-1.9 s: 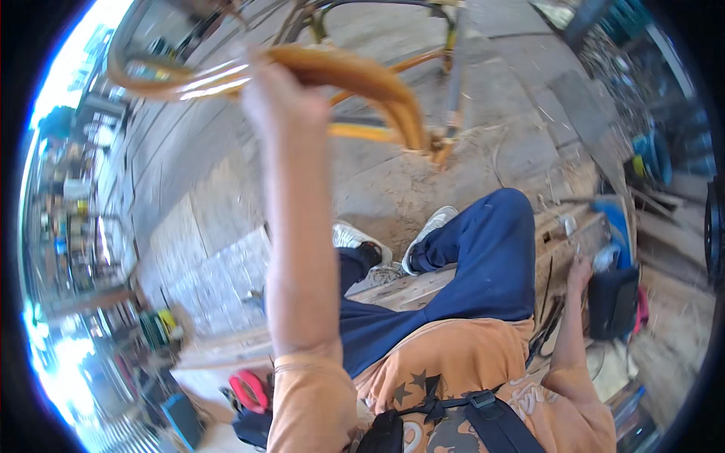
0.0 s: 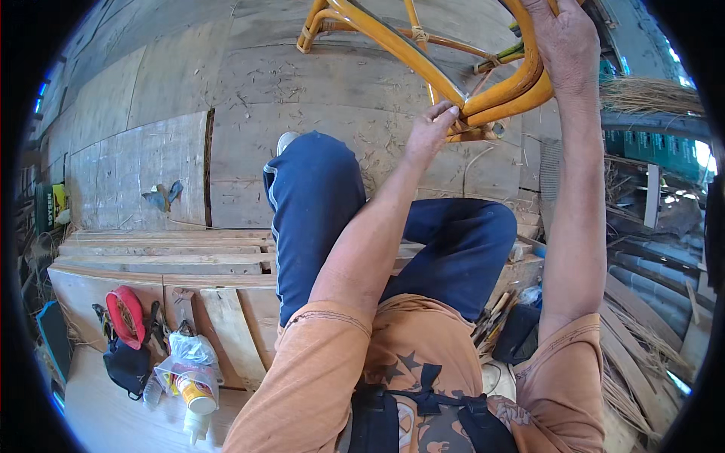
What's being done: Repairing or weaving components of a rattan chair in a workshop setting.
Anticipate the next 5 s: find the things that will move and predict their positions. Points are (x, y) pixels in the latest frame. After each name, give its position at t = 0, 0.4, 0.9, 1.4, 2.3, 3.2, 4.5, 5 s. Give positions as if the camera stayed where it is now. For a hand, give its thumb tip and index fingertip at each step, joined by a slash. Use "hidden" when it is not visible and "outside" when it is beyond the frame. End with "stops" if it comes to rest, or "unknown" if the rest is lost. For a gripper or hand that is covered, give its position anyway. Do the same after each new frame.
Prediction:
orange rattan chair frame: (447, 77) (446, 79) (444, 77) (444, 79) (441, 79) (433, 71) (467, 43) (469, 48)
left hand: (455, 110)/(456, 108) (456, 111)/(453, 107) (457, 109)/(455, 107) (456, 109)/(456, 106) (457, 106)/(457, 106) (406, 61)/(410, 60) (460, 106)/(460, 114) (457, 109)/(455, 115)
right hand: outside outside outside outside/(542, 2) outside outside (619, 92)/(600, 77) (621, 99)/(608, 92)

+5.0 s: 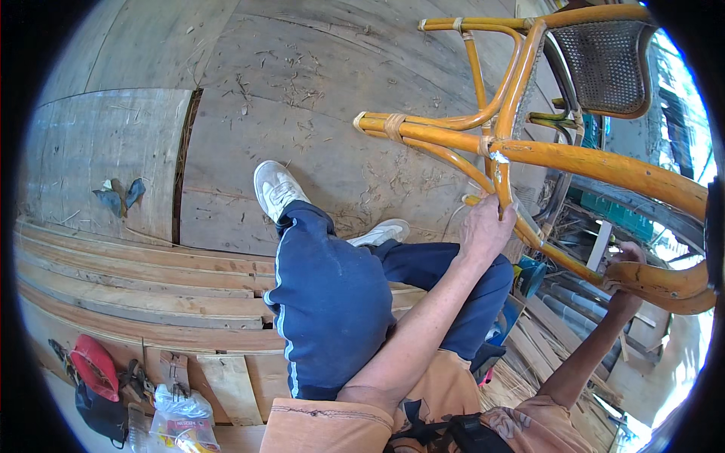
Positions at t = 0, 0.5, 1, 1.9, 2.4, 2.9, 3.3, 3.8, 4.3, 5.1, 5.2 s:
orange rattan chair frame: (544, 153) (546, 155) (550, 152) (550, 152) (550, 151) (550, 151) (554, 151) (548, 151) (551, 137) (576, 170) (580, 172)
left hand: (510, 208)/(501, 206) (511, 210)/(502, 208) (519, 215)/(507, 210) (519, 215)/(509, 215) (520, 215)/(510, 216) (519, 215)/(509, 216) (519, 214)/(509, 216) (518, 215)/(509, 216) (511, 212)/(499, 212) (492, 195)/(479, 206) (494, 196)/(481, 204)
right hand: (634, 267)/(625, 245) (635, 269)/(626, 247) (654, 260)/(636, 243) (668, 261)/(636, 247) (668, 262)/(637, 248) (665, 262)/(637, 248) (667, 264)/(637, 249) (666, 263)/(639, 246) (634, 250)/(638, 237) (644, 251)/(631, 219) (645, 252)/(630, 220)

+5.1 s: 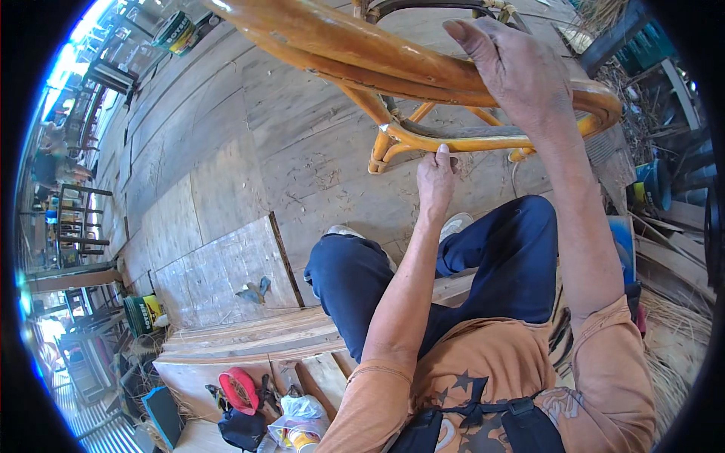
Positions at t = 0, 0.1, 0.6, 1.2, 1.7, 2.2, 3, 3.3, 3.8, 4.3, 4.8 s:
orange rattan chair frame: (413, 74) (419, 69) (418, 73) (428, 69) (434, 71) (397, 49) (393, 30) (412, 44) outside outside (558, 12)
left hand: (442, 146)/(452, 161) (444, 145)/(452, 158) (461, 166)/(460, 166) (294, 243)/(295, 231) (271, 296)/(263, 289) (323, 342)/(288, 337) (304, 297)/(291, 287) (184, 135)/(133, 107) outside outside outside
right hand: (452, 34)/(469, 28) (452, 34)/(471, 30) (457, 26)/(476, 44) (447, 27)/(461, 49) (438, 28)/(451, 48) (478, 38)/(487, 42) (514, 58)/(507, 46) (580, 70)/(575, 55) (584, 40)/(575, 40) outside (564, 247)/(561, 243)

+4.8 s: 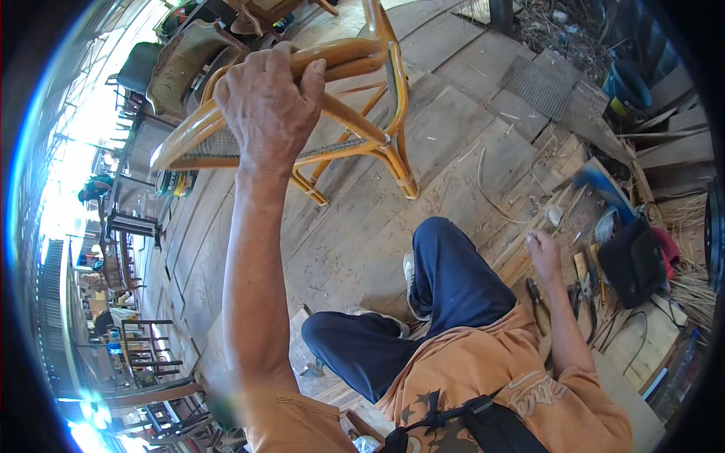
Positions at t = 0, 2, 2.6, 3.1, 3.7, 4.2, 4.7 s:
orange rattan chair frame: (317, 113) (323, 93) (332, 85) (337, 78) (335, 75) (329, 88) (329, 88)
left hand: (319, 69)/(284, 52) (346, 140)/(357, 139) (357, 155)/(365, 151) (365, 121)/(374, 122) (356, 116)/(369, 120) (322, 240)/(317, 239) (316, 263)/(313, 260)
right hand: (527, 236)/(526, 233) (405, 12)/(413, 1) (290, 56)/(315, 31) outside outside (571, 193)/(570, 183) (608, 252)/(610, 251)

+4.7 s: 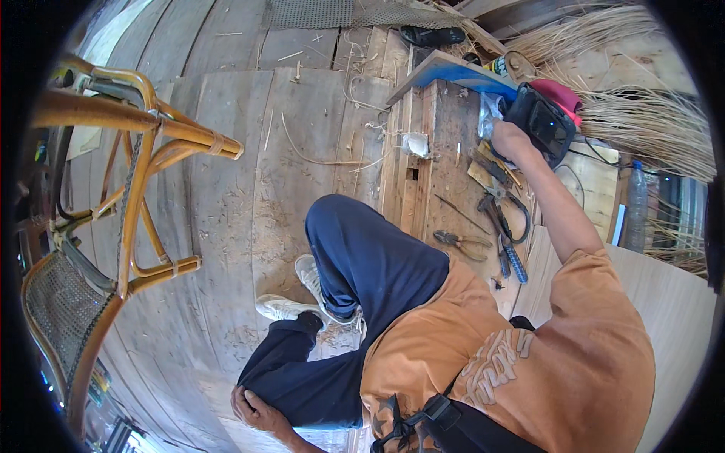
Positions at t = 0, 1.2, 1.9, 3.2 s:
orange rattan chair frame: (108, 215) (108, 215) (108, 215) (101, 181)
left hand: (247, 395)/(241, 389) (258, 364)/(257, 363) (300, 429)/(288, 413) outside/(291, 441)
right hand: (496, 135)/(495, 131) (463, 200)/(465, 191) (406, 363)/(405, 352) unknown

